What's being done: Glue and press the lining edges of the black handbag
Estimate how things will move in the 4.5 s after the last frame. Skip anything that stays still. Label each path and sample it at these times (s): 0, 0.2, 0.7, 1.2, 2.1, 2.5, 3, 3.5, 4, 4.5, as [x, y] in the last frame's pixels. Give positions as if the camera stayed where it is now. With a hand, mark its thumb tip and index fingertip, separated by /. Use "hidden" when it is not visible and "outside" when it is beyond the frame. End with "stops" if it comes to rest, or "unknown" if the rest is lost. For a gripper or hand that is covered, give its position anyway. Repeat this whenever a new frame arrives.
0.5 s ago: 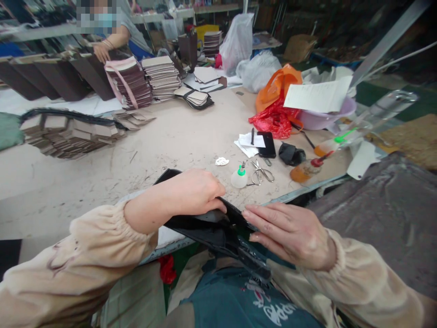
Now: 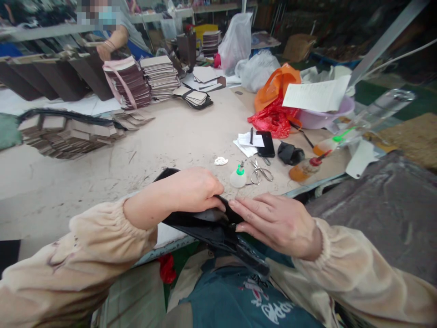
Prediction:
right hand: [241, 228]/[233, 205] [250, 233]/[241, 211] [247, 225]/[237, 205] [256, 209]/[250, 207] [238, 202]/[235, 208] [242, 207]/[234, 207] [242, 206]/[234, 208] [240, 205]/[236, 210] [240, 205]/[235, 210] [244, 204]/[236, 205]

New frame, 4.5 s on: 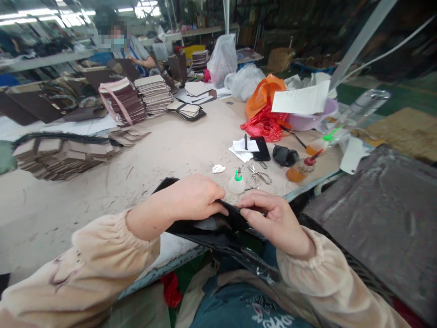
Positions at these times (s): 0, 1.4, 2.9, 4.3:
left hand: [225, 211]/[213, 207] [228, 207]/[213, 205] [236, 205]/[232, 213] [238, 202]/[239, 208]
right hand: [244, 211]/[237, 212] [251, 218]/[240, 212] [246, 216]/[242, 220] [246, 213]/[239, 214]

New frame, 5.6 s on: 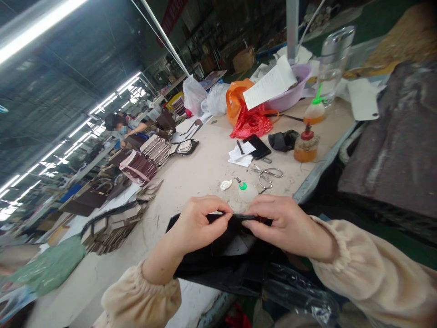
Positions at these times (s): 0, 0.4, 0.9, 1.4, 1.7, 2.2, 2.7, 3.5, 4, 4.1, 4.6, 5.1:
black handbag: [222, 255] [225, 261] [227, 258] [225, 254] [226, 256] [231, 259] [231, 258] [229, 255] [227, 260] [227, 264] [224, 258] [224, 260]
left hand: [229, 216]/[235, 218] [245, 215]/[242, 225] [242, 215]/[243, 223] [240, 215]/[242, 223] [239, 216]/[244, 221] [239, 216]/[248, 219] [239, 218]/[250, 220] [243, 213]/[245, 219] [233, 223]/[238, 225] [234, 224]/[237, 227] [235, 223]/[230, 229] [234, 224]/[228, 229]
right hand: [248, 222]/[247, 227] [249, 223]/[251, 231] [250, 223]/[251, 230] [248, 224]/[252, 231] [248, 222]/[248, 228] [250, 219]/[249, 223] [250, 222]/[250, 227] [250, 222]/[249, 228] [249, 229]/[248, 232] [255, 231]/[248, 231] [252, 211]/[259, 216] [248, 224]/[252, 234]

